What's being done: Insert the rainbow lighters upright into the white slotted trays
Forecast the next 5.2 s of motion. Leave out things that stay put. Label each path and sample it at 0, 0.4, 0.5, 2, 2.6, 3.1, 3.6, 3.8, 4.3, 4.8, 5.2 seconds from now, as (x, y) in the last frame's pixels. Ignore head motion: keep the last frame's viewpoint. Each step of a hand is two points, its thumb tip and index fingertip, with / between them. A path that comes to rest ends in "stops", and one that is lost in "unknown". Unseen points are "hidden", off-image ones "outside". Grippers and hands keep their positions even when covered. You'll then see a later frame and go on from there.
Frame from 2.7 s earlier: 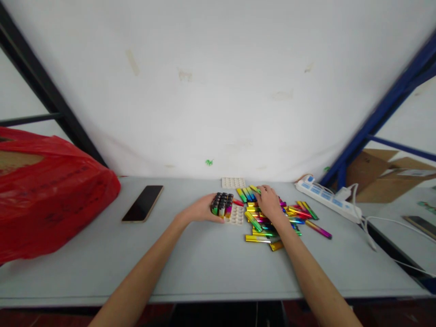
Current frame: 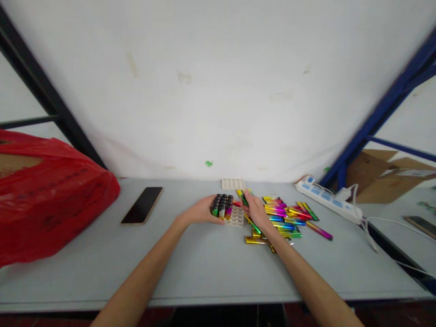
green and gold lighter: (245, 201) (238, 203) (235, 205) (226, 218) (223, 224) (227, 213) (224, 215) stops
red and gold lighter: (236, 204) (236, 204) (236, 204) (236, 204) (235, 205) (242, 199) (246, 198) (247, 203) (244, 200) (236, 205) (234, 206)
left hand: (224, 225)/(227, 201) (225, 225)/(227, 201) (224, 225)/(227, 202) (221, 228)/(225, 205) (218, 235)/(224, 211) (225, 223)/(226, 199) (220, 224)/(224, 202) stops
right hand: (244, 190)/(242, 207) (236, 199)/(238, 204) (232, 203)/(235, 207) (239, 201)/(236, 199) (239, 208)/(236, 204) (244, 191)/(245, 190) (242, 193)/(242, 202) (237, 199)/(247, 210) (236, 198)/(239, 205) (235, 201)/(237, 206) (236, 202)/(235, 200)

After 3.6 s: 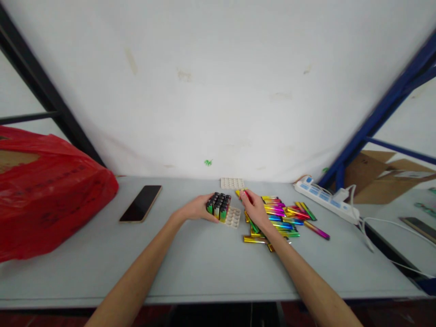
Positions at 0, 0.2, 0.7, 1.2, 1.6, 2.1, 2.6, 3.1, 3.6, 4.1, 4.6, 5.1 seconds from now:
red and gold lighter: (245, 197) (246, 202) (242, 199) (235, 204) (233, 205) (233, 204) (233, 204) (233, 204) (233, 204) stops
green and gold lighter: hidden hidden hidden hidden hidden (243, 196) (244, 194) (250, 192) (249, 199) (247, 195) (238, 205) (238, 205)
right hand: (240, 192)/(240, 201) (236, 198)/(246, 210) (235, 197)/(238, 204) (234, 200)/(236, 205) (235, 201)/(234, 199) (244, 201)/(242, 197) (246, 196)/(246, 193) (250, 185)/(247, 189) (243, 198)/(245, 204) (240, 193)/(239, 198) (231, 207)/(232, 207) (230, 206)/(234, 209)

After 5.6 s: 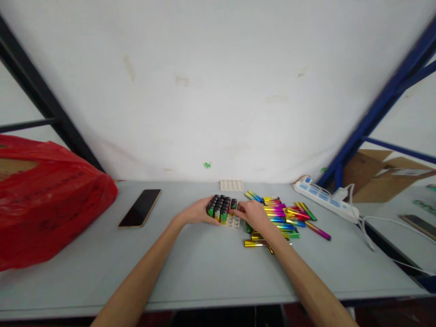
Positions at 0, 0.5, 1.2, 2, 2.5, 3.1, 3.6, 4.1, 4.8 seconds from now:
blue and gold lighter: (255, 196) (256, 197) (253, 187) (248, 198) (248, 200) (247, 198) (235, 205) (232, 209) (231, 211)
right hand: (228, 210)/(238, 215) (256, 197)/(258, 197) (256, 187)/(256, 187) (246, 187)/(247, 203) (247, 188)/(248, 205) (247, 188)/(241, 202) (230, 205)/(236, 208) (228, 212)/(236, 213) (242, 205)/(246, 205)

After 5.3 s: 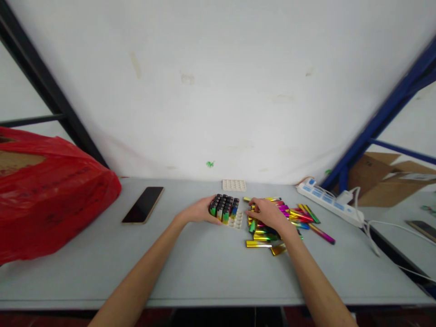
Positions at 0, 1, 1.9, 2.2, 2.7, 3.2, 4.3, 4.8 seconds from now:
green and gold lighter: (253, 223) (258, 208) (251, 201) (251, 202) (249, 202) (239, 204) (233, 215) (233, 216)
right hand: (246, 211)/(249, 207) (246, 207)/(250, 212) (249, 190)/(253, 207) (248, 191)/(252, 207) (246, 192)/(249, 209) (241, 199)/(243, 205) (239, 204)/(239, 205) (263, 200)/(273, 196)

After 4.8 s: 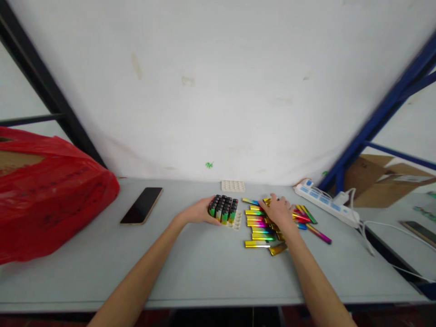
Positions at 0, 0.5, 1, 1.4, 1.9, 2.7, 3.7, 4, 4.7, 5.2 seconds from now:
magenta and gold lighter: hidden (257, 201) (256, 200) (257, 198) (250, 195) (249, 198) (234, 216) (232, 217) stops
red and gold lighter: hidden hidden hidden hidden hidden hidden (265, 209) (265, 209) (259, 208) (254, 197)
right hand: (261, 201)/(271, 197) (265, 202)/(266, 192) (259, 202)/(260, 202) (255, 195)/(257, 193) (250, 189)/(249, 197) (250, 188)/(244, 201) (229, 220)/(234, 216) (228, 222)/(238, 220) (258, 209)/(258, 207) (258, 195)/(258, 196)

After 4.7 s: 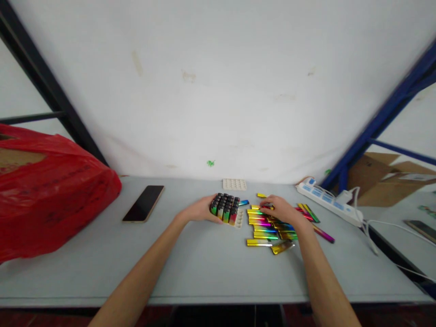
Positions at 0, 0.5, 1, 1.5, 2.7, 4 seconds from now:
red and gold lighter: (261, 207) (256, 196) (250, 193) (263, 197) (244, 206) (241, 206)
right hand: (260, 208)/(259, 206) (259, 193)/(260, 195) (254, 191)/(253, 191) (261, 185)/(260, 190) (240, 201)/(245, 210) (264, 197)/(261, 194)

